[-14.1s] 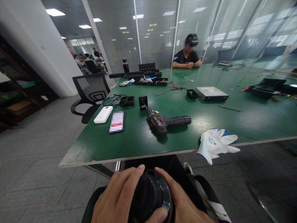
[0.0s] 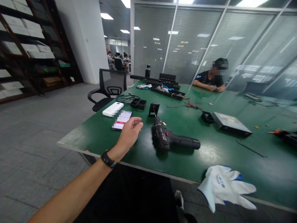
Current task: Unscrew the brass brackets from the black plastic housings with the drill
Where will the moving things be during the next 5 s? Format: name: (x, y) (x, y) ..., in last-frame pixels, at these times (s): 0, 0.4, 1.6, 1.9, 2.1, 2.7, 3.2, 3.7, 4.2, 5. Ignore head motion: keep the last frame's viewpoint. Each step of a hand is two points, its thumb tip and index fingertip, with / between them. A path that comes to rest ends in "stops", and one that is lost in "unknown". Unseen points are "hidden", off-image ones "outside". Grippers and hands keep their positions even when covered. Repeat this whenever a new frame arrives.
black cordless drill: (166, 137) (166, 137) (164, 136) (164, 138) (167, 138) (168, 140) (180, 132) (180, 124) stops
white work glove with blue trim: (224, 186) hidden (212, 180) stops
left hand: (143, 124)/(142, 121) (147, 101)/(147, 106) (148, 102)/(150, 107) (151, 103)/(153, 105) unknown

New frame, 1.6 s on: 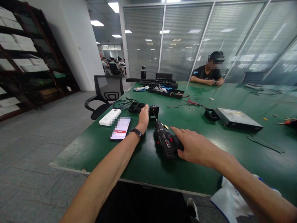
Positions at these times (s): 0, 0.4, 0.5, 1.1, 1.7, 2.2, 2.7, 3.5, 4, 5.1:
black cordless drill: (168, 142) (168, 144) (171, 143) (172, 145) (185, 136) (184, 128) stops
right hand: (180, 149)/(168, 129) (180, 150)/(166, 131) (181, 147)/(167, 131) (181, 145)/(175, 140) (184, 142)/(180, 137) (173, 135)/(177, 139) (173, 134)/(173, 132) (173, 134)/(174, 134) (173, 135)/(174, 135) (173, 133)/(174, 137)

